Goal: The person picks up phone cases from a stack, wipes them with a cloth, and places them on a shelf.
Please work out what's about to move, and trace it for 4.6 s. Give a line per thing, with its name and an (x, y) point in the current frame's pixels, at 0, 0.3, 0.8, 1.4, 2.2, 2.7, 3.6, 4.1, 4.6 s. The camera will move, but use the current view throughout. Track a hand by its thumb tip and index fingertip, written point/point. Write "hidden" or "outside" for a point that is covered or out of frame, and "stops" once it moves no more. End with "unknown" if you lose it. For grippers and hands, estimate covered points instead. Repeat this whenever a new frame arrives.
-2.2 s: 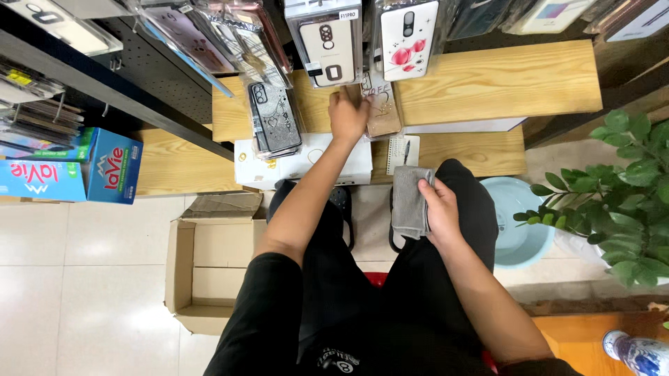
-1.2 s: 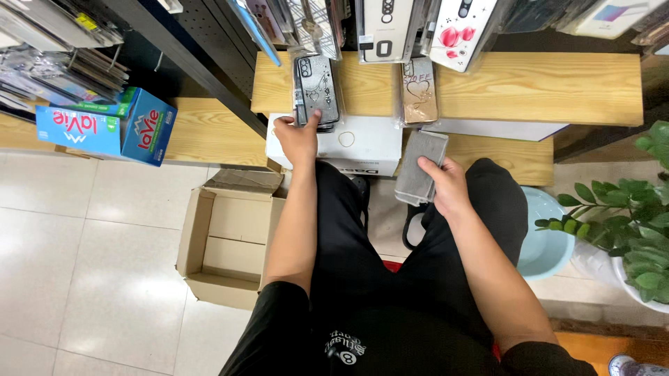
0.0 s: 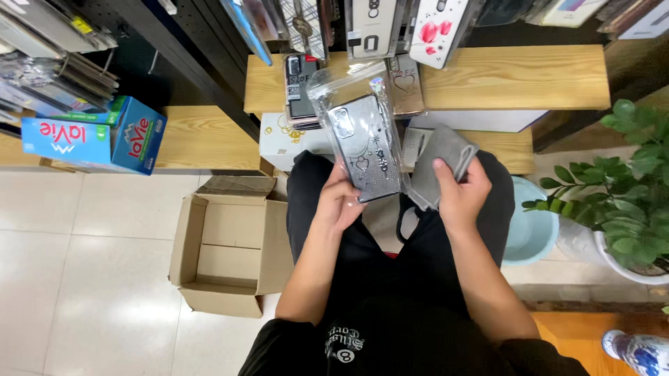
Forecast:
gray cleaning cloth: (438, 167) (450, 162) (385, 180) (380, 199) (368, 255) (385, 158) (377, 231) (403, 242) (418, 171)
silver glitter phone case in clear bag: (363, 146) (396, 175) (393, 198) (391, 193) (373, 182) (404, 200) (372, 183) (373, 189) (398, 220)
left hand: (363, 194)/(360, 138) (362, 188)/(380, 164) (367, 197)/(389, 177) (357, 200)/(393, 183) (332, 176)/(381, 156) (363, 183)/(401, 178) (341, 177)/(388, 173) (371, 206)/(358, 147) (397, 235)/(400, 172)
right hand: (436, 162)/(447, 157) (451, 168)/(454, 153) (382, 197)/(379, 181) (364, 216)/(353, 193) (371, 262)/(352, 254) (380, 168)/(374, 148) (355, 249)/(342, 242) (405, 245)/(399, 224) (415, 178)/(424, 160)

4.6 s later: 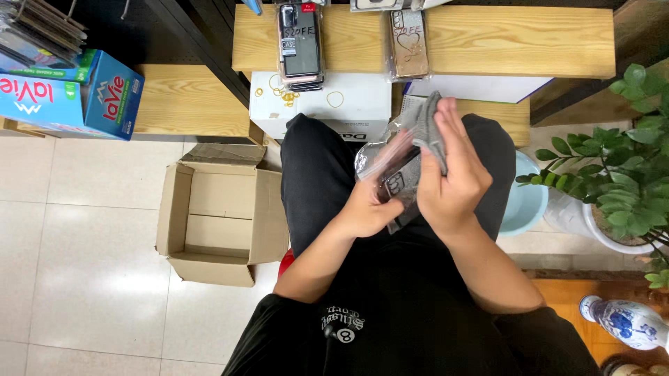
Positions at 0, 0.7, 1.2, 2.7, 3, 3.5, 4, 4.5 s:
gray cleaning cloth: (430, 131) (381, 164) (365, 206) (393, 164) (399, 156) (442, 138) (388, 150) (451, 135)
silver glitter phone case in clear bag: (400, 186) (393, 185) (399, 179) (393, 202) (397, 199) stops
left hand: (398, 201)/(406, 134) (391, 187)/(407, 133) (386, 156)/(398, 124) (397, 192)/(406, 148) (395, 194)/(405, 155) (393, 182)/(390, 116) (395, 189)/(397, 142) (392, 180)/(388, 123)
right hand: (426, 137)/(436, 118) (378, 176)/(378, 151) (359, 210)/(349, 197) (369, 181)/(352, 170) (398, 162)/(377, 148) (452, 140)/(447, 120) (389, 160)/(378, 145) (458, 133)/(459, 110)

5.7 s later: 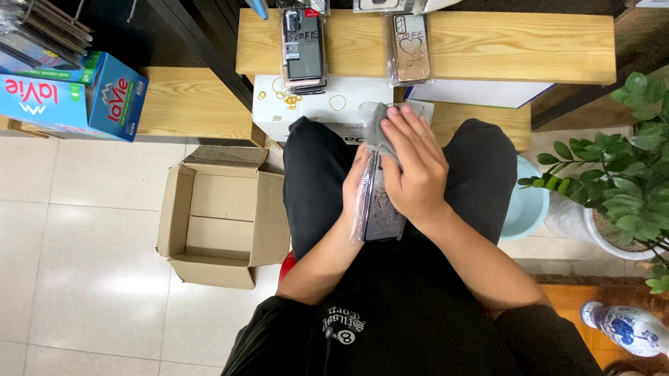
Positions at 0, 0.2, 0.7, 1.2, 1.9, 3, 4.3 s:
gray cleaning cloth: (380, 129) (404, 117) (397, 123) (388, 131) (367, 206) (364, 205) (364, 198)
silver glitter phone case in clear bag: (383, 192) (390, 181) (388, 186) (388, 183) (373, 162) (385, 137) (373, 140)
left hand: (368, 153)/(382, 142) (371, 189)/(386, 134) (373, 176)/(380, 141) (372, 177)/(380, 130) (322, 152)/(347, 110) (314, 162)/(354, 120) (321, 154)/(341, 117)
right hand: (387, 144)/(381, 122) (407, 124)/(407, 101) (409, 132)/(399, 110) (393, 146)/(378, 131) (347, 226)/(332, 213) (347, 221)/(327, 215) (342, 215)/(325, 205)

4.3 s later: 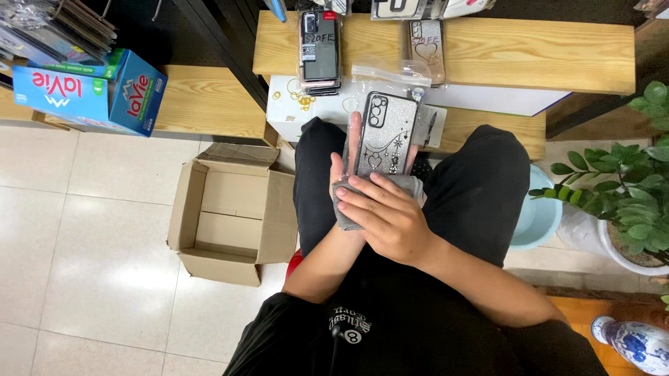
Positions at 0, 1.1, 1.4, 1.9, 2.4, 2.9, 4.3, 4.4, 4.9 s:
gray cleaning cloth: (373, 197) (467, 128) (388, 128) (401, 151) (426, 154) (392, 128) (427, 157) (421, 164) (442, 176)
silver glitter phone case in clear bag: (384, 142) (375, 153) (376, 160) (361, 155) (347, 143) (379, 166) (364, 145) (358, 144) (350, 138)
left hand: (332, 153)/(353, 118) (380, 157)/(367, 134) (398, 167)/(393, 148) (368, 148)/(354, 130) (348, 135)/(333, 120) (399, 160)/(385, 139) (377, 156)/(371, 140) (373, 156)/(366, 140) (365, 148)/(356, 134)
right hand: (351, 214)/(335, 203) (461, 121)/(460, 101) (396, 132)/(386, 116) (406, 160)/(398, 143) (432, 160)/(425, 143) (402, 135)/(391, 116) (430, 165)/(426, 151) (427, 171)/(422, 158) (448, 173)/(446, 155)

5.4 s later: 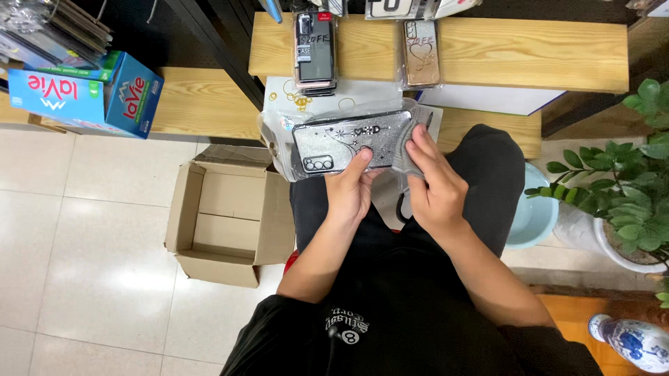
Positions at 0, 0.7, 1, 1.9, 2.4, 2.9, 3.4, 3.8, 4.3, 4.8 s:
gray cleaning cloth: (410, 146) (429, 182) (416, 202) (373, 206) (382, 174) (415, 132) (364, 207) (376, 175) (405, 123) (415, 157)
silver glitter phone case in clear bag: (351, 143) (358, 141) (386, 146) (390, 154) (395, 163) (389, 176) (389, 154) (393, 166) (390, 180) (391, 173)
left hand: (370, 151)/(357, 136) (367, 153)/(354, 139) (387, 164)/(381, 130) (338, 157)/(378, 123) (336, 158)/(380, 125) (341, 168)/(384, 125) (341, 164)/(369, 126) (332, 163)/(376, 131) (354, 188)/(377, 128) (342, 165)/(378, 136)
right hand: (413, 161)/(407, 144) (440, 168)/(439, 154) (408, 198)/(410, 183) (355, 221)/(337, 212) (380, 179)/(366, 163) (421, 145)/(413, 125) (352, 221)/(336, 208) (371, 191)/(357, 164) (410, 136)/(398, 113) (414, 167)/(406, 145)

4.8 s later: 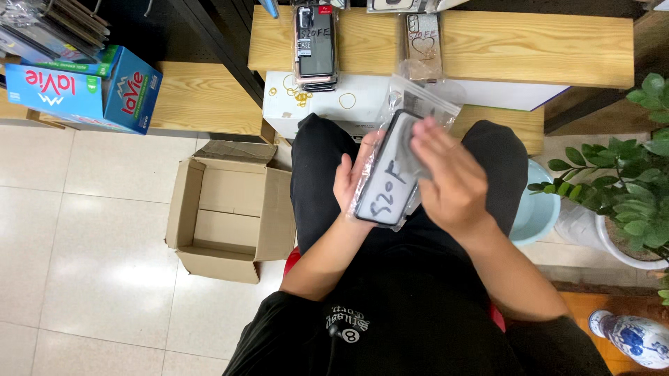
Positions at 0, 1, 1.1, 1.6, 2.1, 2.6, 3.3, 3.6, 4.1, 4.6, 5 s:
gray cleaning cloth: (418, 151) (391, 168) (391, 164) (414, 141) (387, 176) (391, 153) (387, 155) (413, 129) (389, 188) (402, 147) (446, 140)
silver glitter phone case in clear bag: (393, 168) (401, 202) (401, 201) (403, 204) (398, 209) (403, 211) (400, 212) (401, 212) (388, 205) (394, 210) (381, 198)
left hand: (344, 160)/(380, 130) (364, 181)/(392, 155) (372, 186)/(392, 152) (385, 203)/(399, 140) (385, 196)/(388, 118) (391, 219)/(384, 138) (378, 199)/(391, 148) (378, 201)/(394, 128) (360, 183)/(376, 115) (364, 189)/(388, 127) (345, 163)/(370, 121)
right hand: (417, 161)/(410, 139) (400, 171)/(374, 161) (402, 168)/(377, 157) (427, 143)/(412, 129) (376, 188)/(367, 171) (398, 152)/(388, 137) (383, 161)/(372, 143) (419, 133)/(414, 116) (386, 194)/(366, 183) (410, 143)/(395, 133) (449, 128)/(447, 110)

